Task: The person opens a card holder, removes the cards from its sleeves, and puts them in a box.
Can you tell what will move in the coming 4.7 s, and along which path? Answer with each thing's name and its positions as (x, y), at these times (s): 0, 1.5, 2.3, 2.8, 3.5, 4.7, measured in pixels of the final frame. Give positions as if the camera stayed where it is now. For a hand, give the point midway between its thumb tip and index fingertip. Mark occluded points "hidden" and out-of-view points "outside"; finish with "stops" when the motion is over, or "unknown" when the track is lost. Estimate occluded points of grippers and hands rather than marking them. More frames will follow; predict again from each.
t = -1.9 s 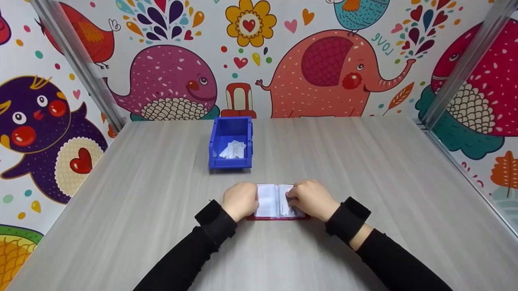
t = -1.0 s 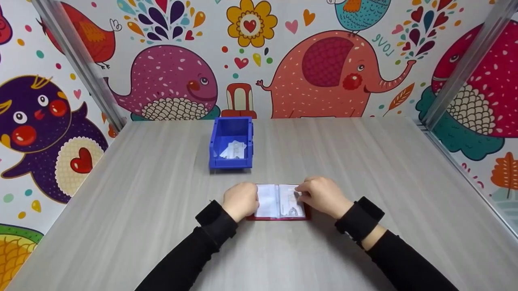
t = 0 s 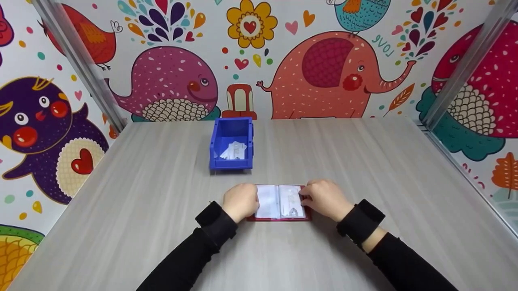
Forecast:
left hand: (253, 206) (257, 204) (274, 206) (273, 208) (278, 210) (277, 210)

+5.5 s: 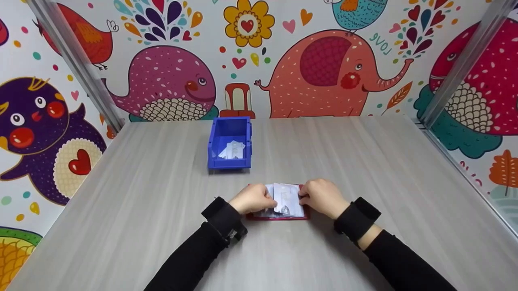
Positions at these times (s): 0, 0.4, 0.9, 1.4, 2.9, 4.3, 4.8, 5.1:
white printed card: (282, 200) (281, 199) (277, 198) (273, 197) (239, 158) (234, 144) stops
left hand: (270, 209) (269, 208) (263, 205) (257, 204) (225, 170) (224, 155) (225, 157) (226, 160)

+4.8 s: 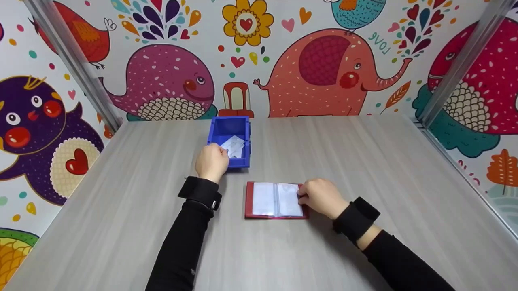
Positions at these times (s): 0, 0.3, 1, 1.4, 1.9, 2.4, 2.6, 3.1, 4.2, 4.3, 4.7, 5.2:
left hand: (224, 157) (225, 159) (239, 174) (249, 186) (252, 197) (253, 202) stops

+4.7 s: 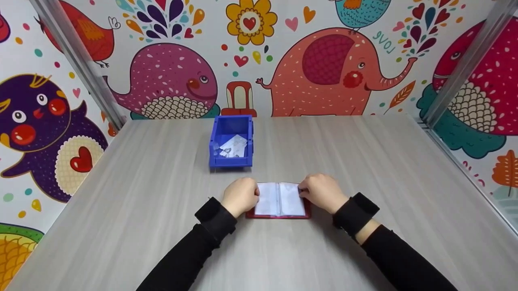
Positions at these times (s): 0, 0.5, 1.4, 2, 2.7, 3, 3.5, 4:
left hand: (255, 202) (255, 201) (255, 201) (255, 202) (255, 202) (260, 199) (277, 200) (282, 208)
right hand: (301, 197) (302, 199) (299, 202) (294, 203) stops

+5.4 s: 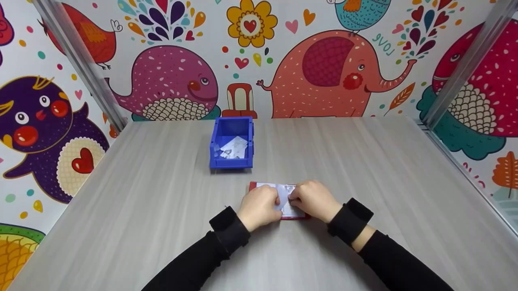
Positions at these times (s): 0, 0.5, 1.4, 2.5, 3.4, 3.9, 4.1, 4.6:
left hand: (274, 214) (273, 211) (268, 205) (255, 203) (253, 210) stops

